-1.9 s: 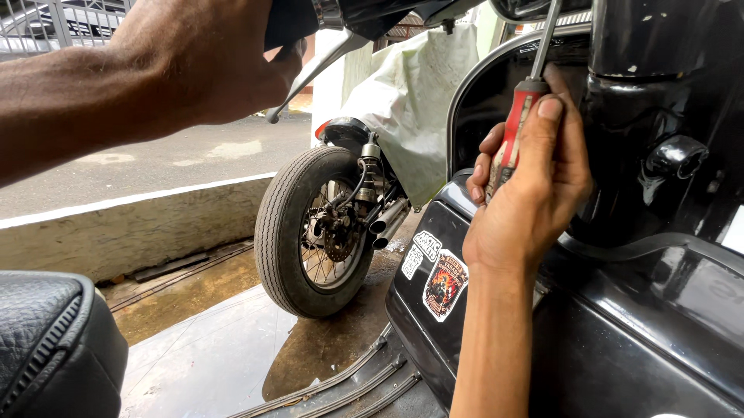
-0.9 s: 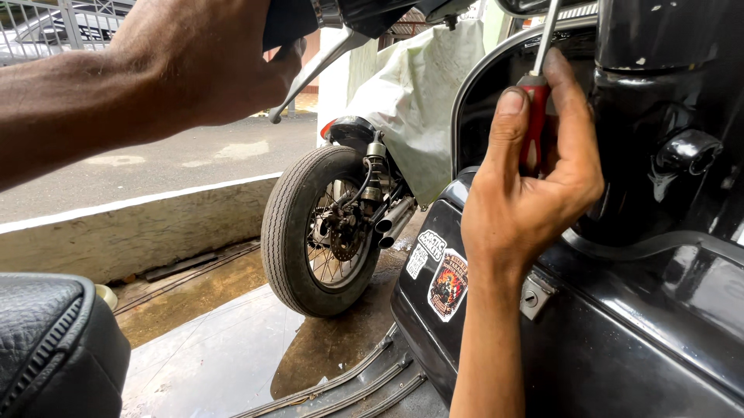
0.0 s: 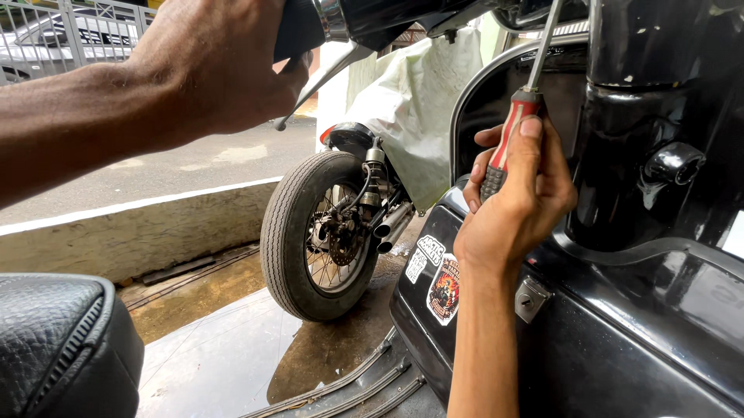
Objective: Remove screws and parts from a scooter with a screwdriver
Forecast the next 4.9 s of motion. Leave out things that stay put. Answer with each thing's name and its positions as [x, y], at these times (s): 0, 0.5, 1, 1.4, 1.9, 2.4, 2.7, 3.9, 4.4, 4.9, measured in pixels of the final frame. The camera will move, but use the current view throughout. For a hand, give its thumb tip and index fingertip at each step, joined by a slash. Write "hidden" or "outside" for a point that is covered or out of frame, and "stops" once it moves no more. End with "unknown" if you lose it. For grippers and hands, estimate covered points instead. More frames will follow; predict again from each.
red-handled screwdriver: [523, 104] [527, 110] [523, 109] [562, 83] [542, 51] [487, 96] [487, 106] [507, 122] [504, 113] [503, 110]
left hand: [301, 53]/[285, 20] [294, 59]/[281, 28] [293, 62]/[287, 30] [486, 55]/outside [497, 83]/[499, 121] [491, 151]/[471, 113] [490, 164]/[459, 118] [511, 186]/[487, 134] [523, 181]/[475, 131] [523, 184]/[478, 132]
right hand: [527, 124]/[493, 124] [546, 119]/[507, 108] [509, 115]/[497, 106] [571, 110]/[572, 66] [518, 78]/[552, 24] [494, 95]/[490, 83] [493, 97]/[476, 85] [507, 125]/[496, 112] [508, 126]/[486, 98] [510, 122]/[487, 94]

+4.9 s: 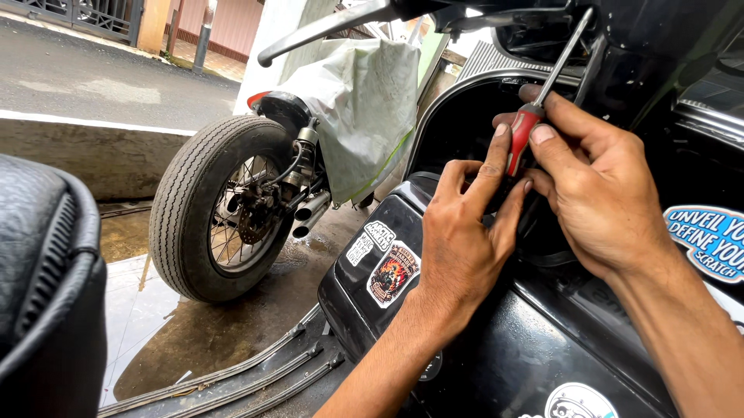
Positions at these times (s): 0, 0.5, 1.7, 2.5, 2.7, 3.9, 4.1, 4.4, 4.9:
left hand: [524, 186]/[505, 129] [520, 183]/[508, 128] [531, 194]/[510, 132] [504, 171]/[509, 133] [496, 164]/[519, 141] [501, 179]/[508, 142] [496, 178]/[509, 145] [493, 175]/[520, 149] [486, 163]/[519, 153]
right hand: [535, 128]/[513, 98] [534, 127]/[515, 91] [534, 132]/[549, 89] [522, 128]/[550, 84] [518, 125]/[566, 83] [521, 110]/[549, 89] [518, 115]/[549, 84] [517, 112]/[550, 85] [527, 112]/[548, 87]

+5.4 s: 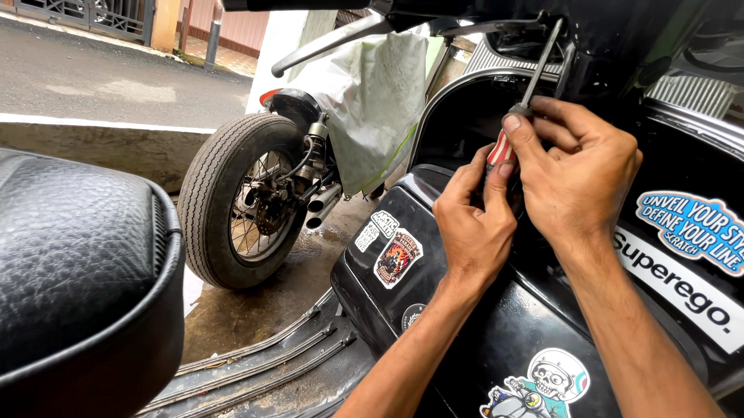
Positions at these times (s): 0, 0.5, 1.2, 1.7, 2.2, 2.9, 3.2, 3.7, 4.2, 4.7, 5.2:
left hand: [507, 166]/[502, 143] [484, 144]/[513, 157] [482, 153]/[505, 166] [483, 163]/[503, 149] [497, 167]/[505, 143] [505, 176]/[483, 138] [508, 177]/[484, 139] [505, 175]/[488, 136] [505, 171]/[516, 149] [511, 172]/[512, 145] [516, 174]/[507, 141]
right hand: [512, 115]/[529, 102] [507, 119]/[512, 121] [518, 108]/[513, 125] [526, 113]/[505, 88] [530, 119]/[501, 104] [519, 124]/[511, 100] [518, 123]/[510, 105] [511, 116]/[531, 98] [510, 113]/[523, 129] [515, 113]/[534, 94] [516, 116]/[533, 99]

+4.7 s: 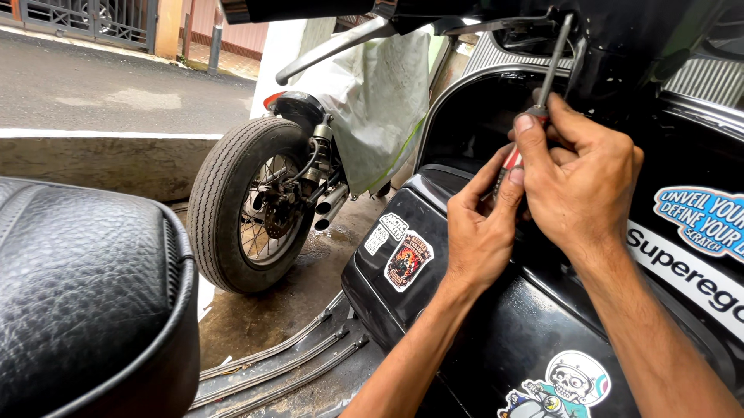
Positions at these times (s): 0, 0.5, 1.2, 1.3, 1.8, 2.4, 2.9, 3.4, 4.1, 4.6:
left hand: [522, 173]/[521, 146] [527, 174]/[517, 142] [530, 179]/[510, 147] [531, 180]/[512, 148] [508, 179]/[507, 148] [516, 185]/[515, 158] [525, 181]/[515, 152] [514, 180]/[518, 159] [518, 175]/[525, 156] [528, 170]/[528, 151]
right hand: [524, 116]/[542, 97] [525, 120]/[541, 102] [525, 125]/[514, 128] [529, 127]/[515, 129] [525, 122]/[519, 132] [527, 133]/[511, 130] [533, 128]/[522, 124] [538, 133]/[516, 144] [541, 129]/[518, 139] [542, 124]/[525, 114]

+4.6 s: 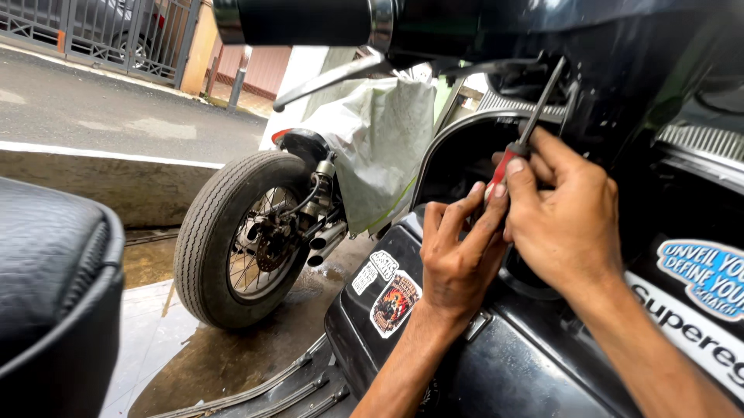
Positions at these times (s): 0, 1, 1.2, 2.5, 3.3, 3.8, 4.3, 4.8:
left hand: [503, 210]/[502, 189] [499, 223]/[486, 185] [516, 254]/[482, 206] [482, 216]/[503, 224] [466, 212]/[492, 230] [474, 213]/[480, 195] [496, 225]/[485, 195] [449, 199]/[475, 232]
right hand: [516, 161]/[499, 149] [518, 148]/[518, 129] [516, 147]/[516, 128] [517, 143]/[515, 172] [505, 142]/[508, 174] [494, 138]/[509, 173] [501, 141]/[516, 192] [489, 151]/[490, 168]

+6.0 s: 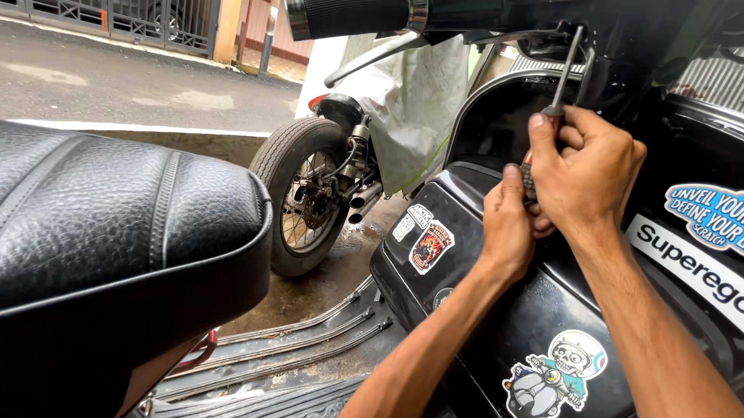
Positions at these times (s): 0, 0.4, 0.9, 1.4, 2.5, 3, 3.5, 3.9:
left hand: [515, 166]/[538, 175] [517, 167]/[518, 159] [523, 169]/[517, 164] [523, 168]/[521, 164] [517, 164]/[530, 182] [525, 166]/[547, 171] [537, 191]/[530, 163] [540, 185]/[515, 149]
right hand: [542, 114]/[545, 148] [528, 112]/[538, 128] [521, 115]/[533, 125] [530, 114]/[541, 125] [538, 119]/[544, 123] [544, 121]/[549, 145] [547, 129]/[552, 163] [555, 125]/[541, 144]

